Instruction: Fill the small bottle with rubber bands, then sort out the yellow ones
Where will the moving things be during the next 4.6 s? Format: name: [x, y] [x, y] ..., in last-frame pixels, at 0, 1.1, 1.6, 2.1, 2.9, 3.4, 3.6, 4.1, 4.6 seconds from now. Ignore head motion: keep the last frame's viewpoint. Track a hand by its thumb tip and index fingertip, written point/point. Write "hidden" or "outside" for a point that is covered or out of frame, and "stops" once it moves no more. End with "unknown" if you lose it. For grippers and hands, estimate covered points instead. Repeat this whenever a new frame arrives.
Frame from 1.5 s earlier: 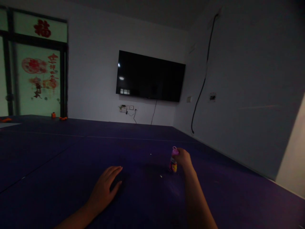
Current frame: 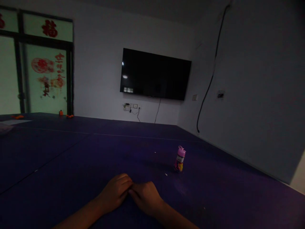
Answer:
left hand: [131, 190]/[135, 189] [130, 187]/[133, 189] [130, 186]/[132, 189] [128, 187]/[132, 189] [129, 186]/[133, 189] [128, 186]/[133, 189] [128, 186]/[133, 188] [127, 182]/[132, 186] [127, 182]/[132, 186]
right hand: [130, 193]/[131, 196] [133, 190]/[132, 193] [133, 189]/[132, 193] [133, 191]/[131, 193] [133, 191]/[131, 194] [133, 191]/[130, 193] [133, 191]/[131, 193] [158, 165]/[154, 161] [175, 160]/[190, 156]

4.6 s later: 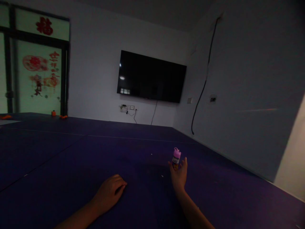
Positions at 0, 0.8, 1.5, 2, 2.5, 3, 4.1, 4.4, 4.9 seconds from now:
small clear plastic bottle: [175, 163] [151, 171] [127, 175] [128, 178] [128, 177] [127, 177] [127, 175] [127, 176] [128, 178]
pink bottle cap with loop: [177, 153] [155, 166] [139, 170] [140, 178] [140, 177] [141, 176] [141, 174] [141, 174] [142, 178]
left hand: [124, 185]/[128, 189] [126, 190]/[129, 178] [119, 183]/[123, 172] stops
right hand: [171, 162]/[185, 158] [146, 171]/[152, 162] [141, 174]/[138, 170] [138, 173]/[136, 177] [137, 177]/[136, 174] [136, 180]/[136, 170] [139, 179]/[139, 166] [139, 176]/[137, 170] [138, 176]/[136, 174]

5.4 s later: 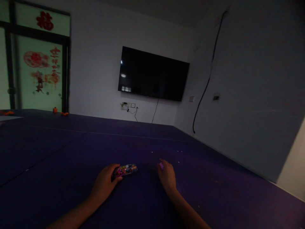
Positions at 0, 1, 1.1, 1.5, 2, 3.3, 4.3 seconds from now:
small clear plastic bottle: [125, 170] [128, 159] [129, 158] [132, 150] [134, 151] [123, 150] [123, 152]
pink bottle cap with loop: [161, 165] [166, 171] stops
left hand: [120, 176]/[120, 167] [121, 162]/[126, 154] [122, 159]/[127, 151] [133, 157]/[134, 155] [134, 158]/[134, 155] [128, 153]/[127, 155] [129, 152]/[127, 155]
right hand: [159, 165]/[158, 160] [133, 167]/[131, 155] [133, 165]/[132, 155] [133, 160]/[132, 155] [140, 155]/[133, 153] [135, 170]/[128, 156] [132, 170]/[127, 155]

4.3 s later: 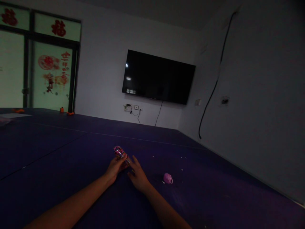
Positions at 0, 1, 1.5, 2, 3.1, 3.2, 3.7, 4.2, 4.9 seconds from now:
right hand: [131, 175]/[126, 158] [132, 168]/[128, 163] [128, 177]/[127, 159] [130, 174]/[125, 161] [128, 176]/[127, 159] [128, 177]/[127, 159] [128, 176]/[124, 161] [131, 172]/[126, 171] [130, 173]/[127, 160]

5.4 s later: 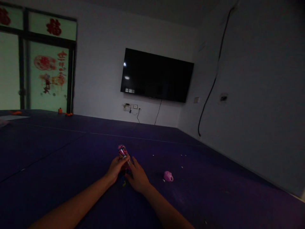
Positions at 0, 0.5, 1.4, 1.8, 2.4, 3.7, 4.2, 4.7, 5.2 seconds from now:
left hand: [129, 157]/[128, 159] [128, 156]/[125, 157] [127, 154]/[125, 157] [127, 154]/[125, 157] [124, 153]/[122, 156] [130, 157]/[126, 159] [127, 155]/[125, 158] [126, 154]/[123, 157] [129, 157]/[127, 158]
right hand: [127, 177]/[126, 159] [128, 175]/[125, 161] [135, 162]/[133, 170] [136, 161]/[134, 172] [126, 176]/[123, 186] [125, 176]/[126, 161] [126, 174]/[126, 161] [130, 171]/[127, 164] [126, 176]/[125, 160]

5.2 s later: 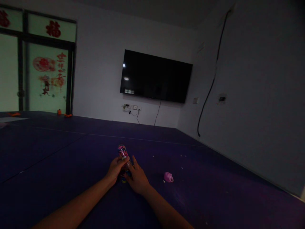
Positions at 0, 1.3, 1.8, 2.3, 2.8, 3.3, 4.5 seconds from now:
right hand: [126, 178]/[125, 161] [129, 175]/[126, 162] [126, 177]/[128, 158] [126, 178]/[126, 162] [127, 175]/[124, 170] [131, 167]/[129, 168] [126, 178]/[127, 159]

